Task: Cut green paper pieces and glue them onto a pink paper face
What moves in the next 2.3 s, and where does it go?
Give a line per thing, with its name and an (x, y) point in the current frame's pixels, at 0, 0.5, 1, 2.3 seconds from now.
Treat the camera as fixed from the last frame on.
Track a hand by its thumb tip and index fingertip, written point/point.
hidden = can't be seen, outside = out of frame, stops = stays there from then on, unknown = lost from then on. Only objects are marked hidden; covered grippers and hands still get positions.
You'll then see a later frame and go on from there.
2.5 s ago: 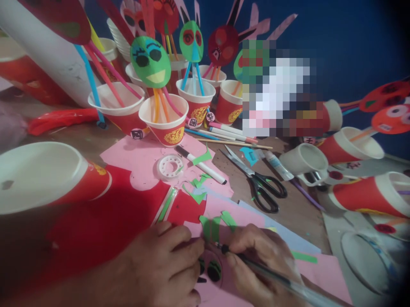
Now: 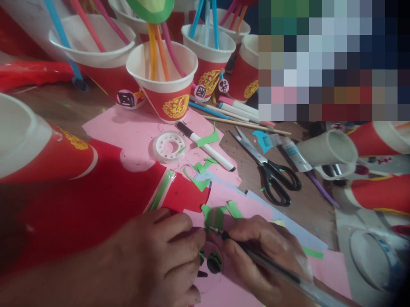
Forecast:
black and clear pen: (269, 264) (271, 261) (272, 259) (276, 259)
right hand: (230, 240)/(236, 247) (228, 237)/(234, 239) (226, 230)/(232, 230) (227, 234)/(234, 229)

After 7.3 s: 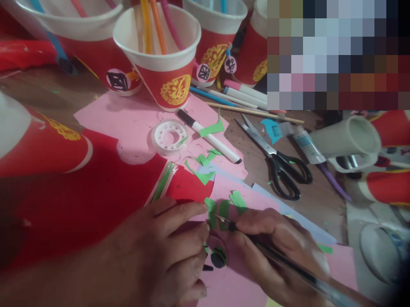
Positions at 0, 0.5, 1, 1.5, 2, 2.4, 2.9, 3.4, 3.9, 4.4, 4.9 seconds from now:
black and clear pen: (282, 260) (282, 264) (287, 263) (288, 264) (277, 269) (289, 269) (290, 266) (282, 270) (288, 274) (284, 276) (286, 274)
right hand: (237, 236)/(243, 238) (236, 242)/(239, 240) (240, 236)/(244, 242) (239, 235)/(245, 242) (236, 240)/(241, 246) (243, 238)/(249, 248) (243, 238)/(249, 246) (241, 242)/(246, 250) (241, 245)/(249, 256) (242, 246)/(252, 261) (242, 244)/(250, 256)

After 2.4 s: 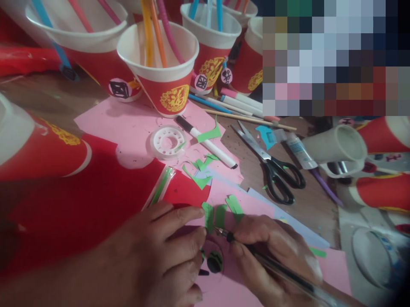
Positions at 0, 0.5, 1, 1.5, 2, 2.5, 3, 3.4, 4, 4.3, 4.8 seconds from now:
black and clear pen: (282, 272) (283, 270) (276, 274) (281, 278) (277, 280) (279, 277) (279, 279) (277, 282) (358, 251) (388, 259) (339, 291)
left hand: (213, 281)/(210, 259) (213, 284)/(210, 259) (215, 281)/(210, 260) (210, 274)/(206, 254) (210, 277)/(210, 259) (209, 282)/(207, 261) (209, 274)/(209, 255) (203, 286)/(191, 277) (212, 276)/(223, 263) (187, 266)/(218, 263) (181, 262)/(200, 264)
right hand: (239, 242)/(244, 253) (239, 242)/(244, 250) (237, 246)/(241, 254) (237, 249)/(244, 260) (238, 251)/(247, 265) (238, 248)/(245, 260) (239, 250)/(246, 263) (239, 256)/(248, 265) (280, 201)/(291, 190) (311, 202)/(305, 193) (275, 236)/(275, 222)

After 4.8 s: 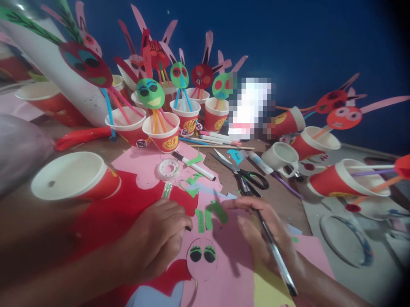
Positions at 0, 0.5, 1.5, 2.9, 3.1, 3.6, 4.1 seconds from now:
black and clear pen: (269, 237) (250, 215) (276, 226) (259, 232) (259, 234) (257, 236) (260, 241)
long green paper strip: (218, 211) (230, 196) (226, 197) stops
left hand: (179, 232)/(191, 235) (204, 231)/(215, 231) (204, 233)/(215, 230) (199, 236)/(208, 233) (196, 234)/(207, 233) stops
right hand: (238, 217)/(232, 205) (239, 203)/(229, 193) (250, 215)/(230, 207) (223, 220)/(225, 221) (223, 222)/(226, 222) (224, 224)/(228, 230) (224, 230)/(230, 238)

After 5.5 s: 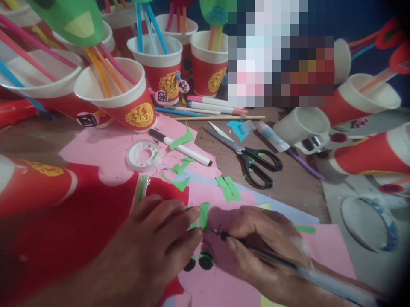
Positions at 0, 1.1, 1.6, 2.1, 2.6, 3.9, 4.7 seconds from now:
black and clear pen: (290, 267) (285, 262) (280, 271) (295, 255) (290, 263) (281, 265) (291, 259)
left hand: (190, 244)/(202, 237) (191, 252)/(200, 239) (189, 251)/(200, 237) (190, 245)/(203, 237) (195, 249)/(203, 239) (194, 255)/(201, 241) (197, 250)/(203, 239)
right hand: (229, 236)/(239, 251) (225, 234)/(232, 244) (225, 239)/(230, 251) (232, 231)/(239, 240) (226, 235)/(234, 245) (222, 235)/(230, 242) (228, 231)/(237, 240)

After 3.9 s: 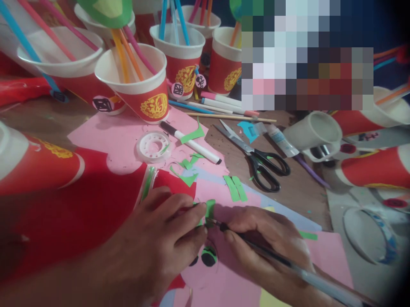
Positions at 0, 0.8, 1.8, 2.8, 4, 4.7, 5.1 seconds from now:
black and clear pen: (291, 266) (301, 262) (297, 260) (300, 255) (290, 257) (293, 247) (290, 253)
right hand: (230, 232)/(238, 240) (235, 229)/(245, 238) (228, 228)/(238, 236) (236, 223)/(243, 231) (227, 226)/(232, 227) (233, 220)/(237, 223) (229, 223)/(234, 224)

